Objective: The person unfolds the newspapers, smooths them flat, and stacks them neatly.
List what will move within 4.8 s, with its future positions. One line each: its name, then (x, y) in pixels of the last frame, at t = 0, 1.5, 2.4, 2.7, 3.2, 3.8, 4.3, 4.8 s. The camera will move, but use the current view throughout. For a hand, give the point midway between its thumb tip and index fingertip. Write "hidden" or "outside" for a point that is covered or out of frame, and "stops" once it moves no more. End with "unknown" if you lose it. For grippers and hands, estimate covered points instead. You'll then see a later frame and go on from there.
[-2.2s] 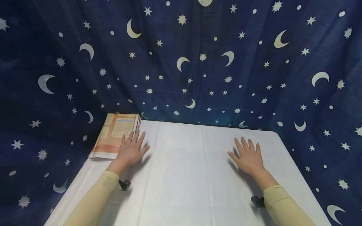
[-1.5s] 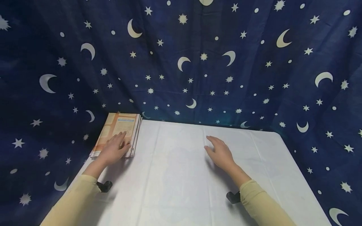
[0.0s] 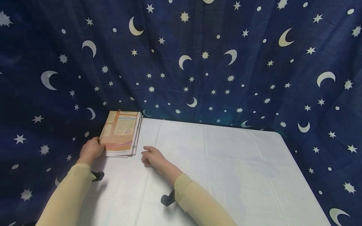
folded newspaper with orange back page: (120, 132) (141, 134) (189, 142) (199, 147) (204, 151) stops
left hand: (99, 143) (126, 141) (175, 151) (185, 156) (189, 155) (190, 155) (188, 157) (191, 164)
right hand: (143, 152) (158, 141) (206, 147) (217, 154) (221, 158) (221, 158) (223, 158) (223, 164)

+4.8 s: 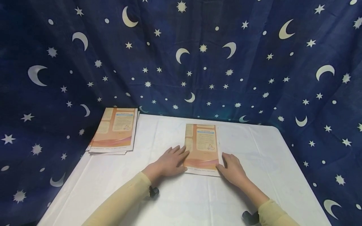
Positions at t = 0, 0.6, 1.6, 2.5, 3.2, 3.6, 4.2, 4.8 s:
folded newspaper with orange back page: (203, 149) (203, 149) (201, 146) (194, 147) (183, 146) (182, 145) (183, 147) (187, 148)
right hand: (222, 160) (221, 163) (214, 155) (187, 144) (162, 152) (202, 141) (233, 142) (226, 147)

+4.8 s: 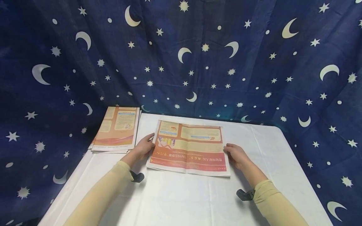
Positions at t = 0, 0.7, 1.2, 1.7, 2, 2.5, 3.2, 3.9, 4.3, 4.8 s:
folded newspaper with orange back page: (188, 148) (196, 155) (197, 161) (197, 161) (197, 162) (199, 162) (198, 156) (197, 150) (196, 152) (198, 153)
left hand: (155, 139) (162, 147) (162, 151) (163, 149) (166, 157) (165, 156) (166, 145) (164, 134) (163, 125) (164, 121)
right hand: (228, 147) (234, 156) (237, 162) (236, 162) (237, 160) (239, 158) (236, 148) (234, 139) (236, 134) (236, 134)

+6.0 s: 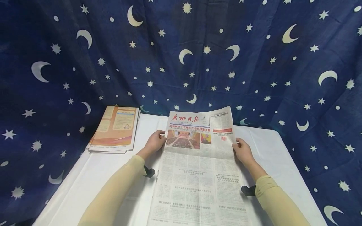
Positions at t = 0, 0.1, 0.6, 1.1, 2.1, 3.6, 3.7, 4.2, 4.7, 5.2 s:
folded newspaper with orange back page: (198, 163) (198, 163) (198, 164) (199, 164) (202, 165) (198, 167) (198, 166) (204, 168) (209, 169) (211, 169)
left hand: (165, 136) (165, 136) (165, 136) (192, 151) (205, 163) (208, 144) (208, 145) (205, 143) (195, 136) (173, 130)
right hand: (236, 142) (236, 143) (236, 145) (236, 146) (241, 151) (225, 148) (226, 149) (234, 150) (247, 151) (268, 150)

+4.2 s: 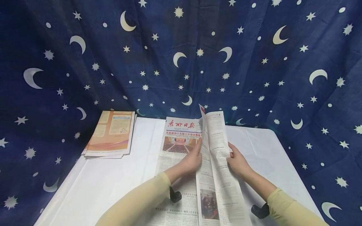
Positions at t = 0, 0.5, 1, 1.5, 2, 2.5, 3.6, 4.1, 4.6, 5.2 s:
folded newspaper with orange back page: (201, 169) (208, 171) (211, 172) (204, 168) (210, 169) (210, 168) (210, 169) (207, 169) stops
left hand: (202, 145) (191, 137) (168, 132) (147, 135) (139, 143) (137, 148) (138, 149) (140, 147) (163, 161) (161, 160)
right hand: (230, 151) (243, 151) (263, 149) (285, 151) (295, 155) (293, 160) (294, 163) (292, 161) (247, 164) (243, 166)

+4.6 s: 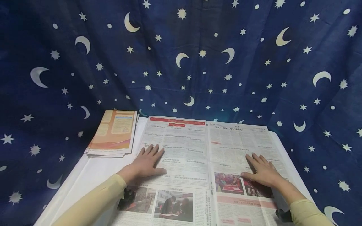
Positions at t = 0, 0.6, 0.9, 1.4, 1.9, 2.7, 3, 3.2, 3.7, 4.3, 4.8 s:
folded newspaper with orange back page: (114, 132) (114, 132) (114, 132) (116, 130) (117, 130) (124, 121) (150, 121) (164, 125) (186, 135) (204, 146) (212, 152)
left hand: (165, 160) (162, 160) (136, 143) (99, 142) (97, 140) (104, 130) (128, 129) (143, 132) (167, 143) (188, 155) (196, 160)
right hand: (248, 166) (245, 167) (234, 162) (183, 163) (155, 168) (170, 150) (181, 134) (186, 133) (202, 139) (224, 150) (230, 156)

